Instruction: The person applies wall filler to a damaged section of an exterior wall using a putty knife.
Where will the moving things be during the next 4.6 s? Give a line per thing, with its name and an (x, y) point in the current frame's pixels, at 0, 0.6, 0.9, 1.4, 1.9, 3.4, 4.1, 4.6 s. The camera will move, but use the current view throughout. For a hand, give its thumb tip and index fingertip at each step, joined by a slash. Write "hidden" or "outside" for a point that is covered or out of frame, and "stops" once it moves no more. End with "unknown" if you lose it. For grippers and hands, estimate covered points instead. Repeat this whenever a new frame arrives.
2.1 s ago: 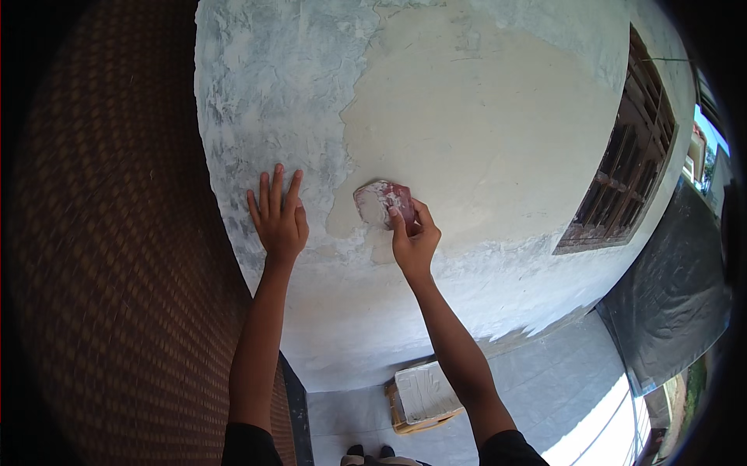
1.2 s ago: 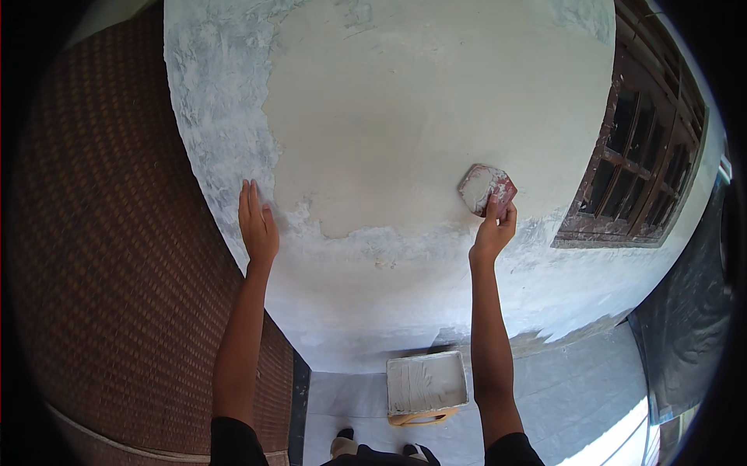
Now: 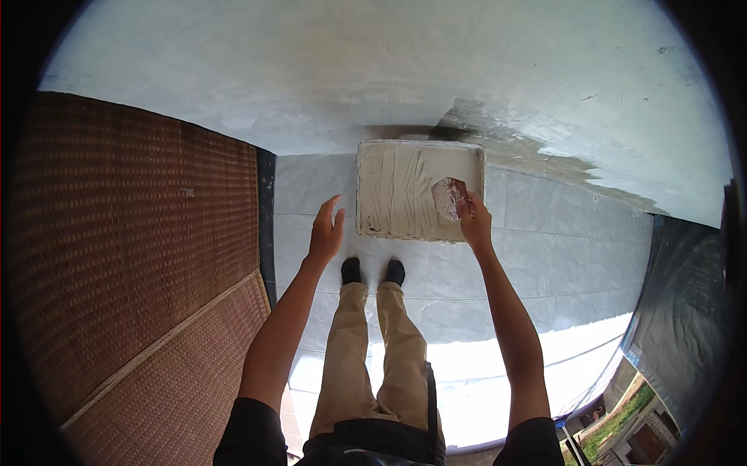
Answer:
red putty scraper: (452, 198) (423, 207) (429, 236) (420, 227) (430, 224) (465, 108) hidden hidden
left hand: (340, 211)/(338, 197) (357, 226)/(351, 208) (359, 227)/(354, 210) unknown
right hand: (460, 200)/(462, 192) (435, 215)/(428, 207) (439, 239)/(428, 233) (431, 227)/(423, 219) (438, 218)/(427, 211) (514, 127)/(482, 92) unknown

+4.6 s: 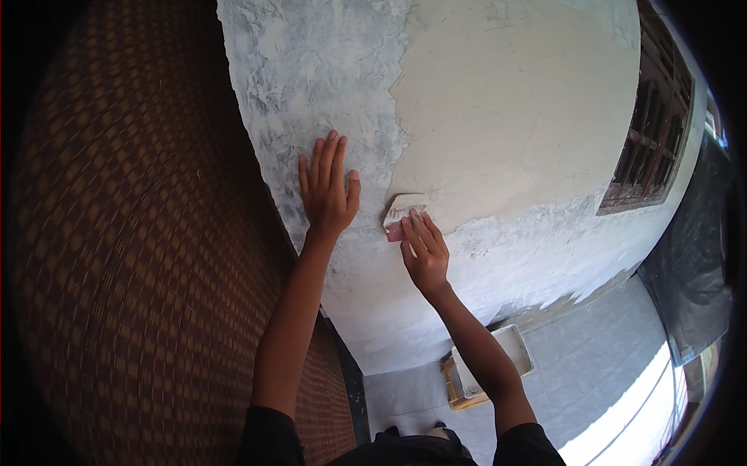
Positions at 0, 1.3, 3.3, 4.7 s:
red putty scraper: (404, 217) (401, 253) (448, 211) (441, 223)
right hand: (411, 238)/(407, 220) (407, 267)/(403, 257) (452, 217)/(461, 204) (448, 228)/(455, 216)

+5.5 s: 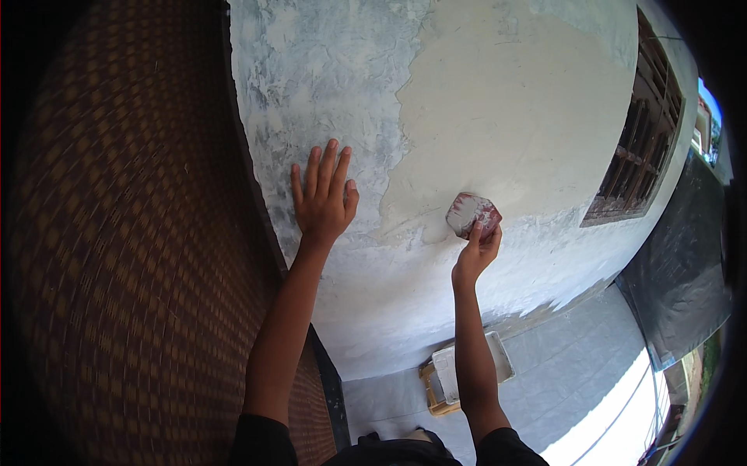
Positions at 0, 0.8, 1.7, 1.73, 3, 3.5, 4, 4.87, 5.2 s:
red putty scraper: (473, 217) (463, 216) (474, 221) (478, 221) (399, 245) (441, 229) (458, 221) (431, 222) (433, 227)
right hand: (475, 224)/(483, 216) (470, 223)/(478, 214) (475, 230)/(483, 222) (486, 230)/(493, 223) (417, 252)/(415, 238) (452, 235)/(458, 224) (459, 229)/(466, 222) (441, 229)/(450, 220) (440, 233)/(448, 223)

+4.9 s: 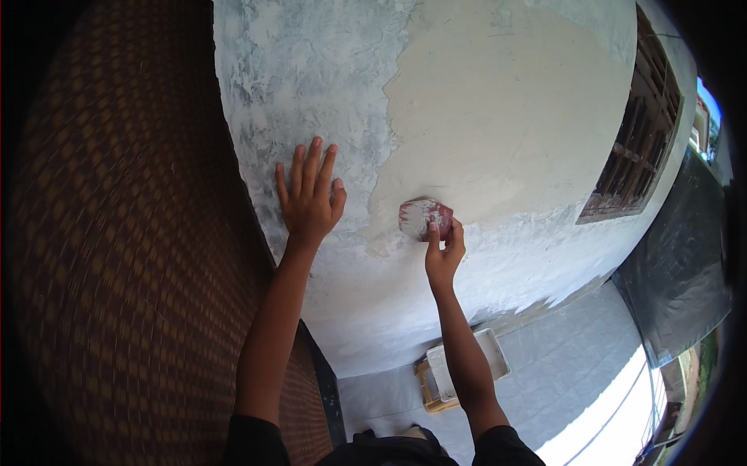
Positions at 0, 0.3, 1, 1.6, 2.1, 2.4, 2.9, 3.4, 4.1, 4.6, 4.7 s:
red putty scraper: (425, 219) (426, 225) (436, 218) (486, 206) (493, 216) (426, 213) (402, 225) (381, 242) (472, 222) (480, 230) (471, 226)
right hand: (434, 227)/(444, 218) (434, 231)/(442, 221) (445, 225)/(451, 219) (486, 211)/(488, 206) (493, 221)/(497, 218) (437, 220)/(446, 212) (418, 231)/(428, 222) (401, 243)/(409, 231) (478, 229)/(482, 223) (486, 235)/(491, 231) (481, 234)/(486, 228)

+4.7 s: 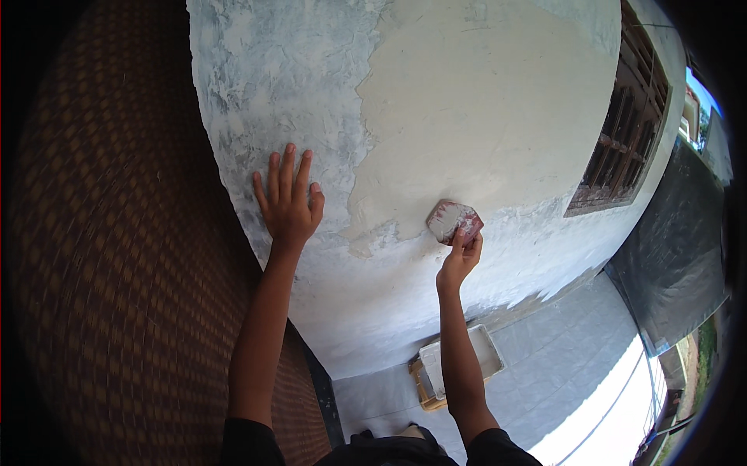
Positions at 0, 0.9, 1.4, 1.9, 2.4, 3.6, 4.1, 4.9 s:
red putty scraper: (454, 223) (472, 222) (445, 217) (453, 218) (433, 214) (425, 225) (425, 233) (424, 233)
right hand: (464, 230)/(470, 224) (475, 229)/(480, 222) (462, 222)/(467, 215) (465, 223)/(469, 217) (438, 220)/(443, 212) (430, 233)/(436, 226) (428, 241)/(434, 234) (425, 241)/(430, 235)

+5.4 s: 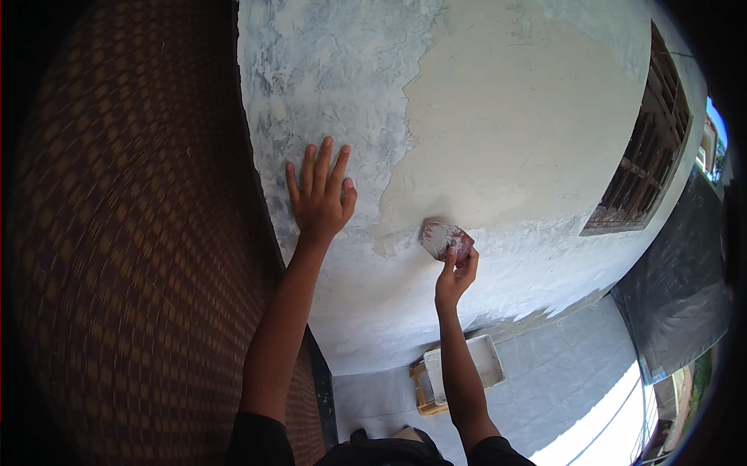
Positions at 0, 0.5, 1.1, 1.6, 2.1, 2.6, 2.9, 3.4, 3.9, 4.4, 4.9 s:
red putty scraper: (447, 241) (411, 256) (402, 250) (441, 264) (449, 255) (435, 247) (396, 253) (403, 251) (407, 250) (390, 259) (431, 241)
right hand: (445, 248)/(452, 242) (421, 260)/(430, 251) (410, 255)/(418, 249) (447, 267)/(450, 263) (452, 261)/(455, 260) (440, 252)/(445, 249) (414, 256)/(419, 250) (418, 255)/(424, 251) (419, 254)/(424, 248) (407, 259)/(411, 255) (433, 248)/(440, 243)

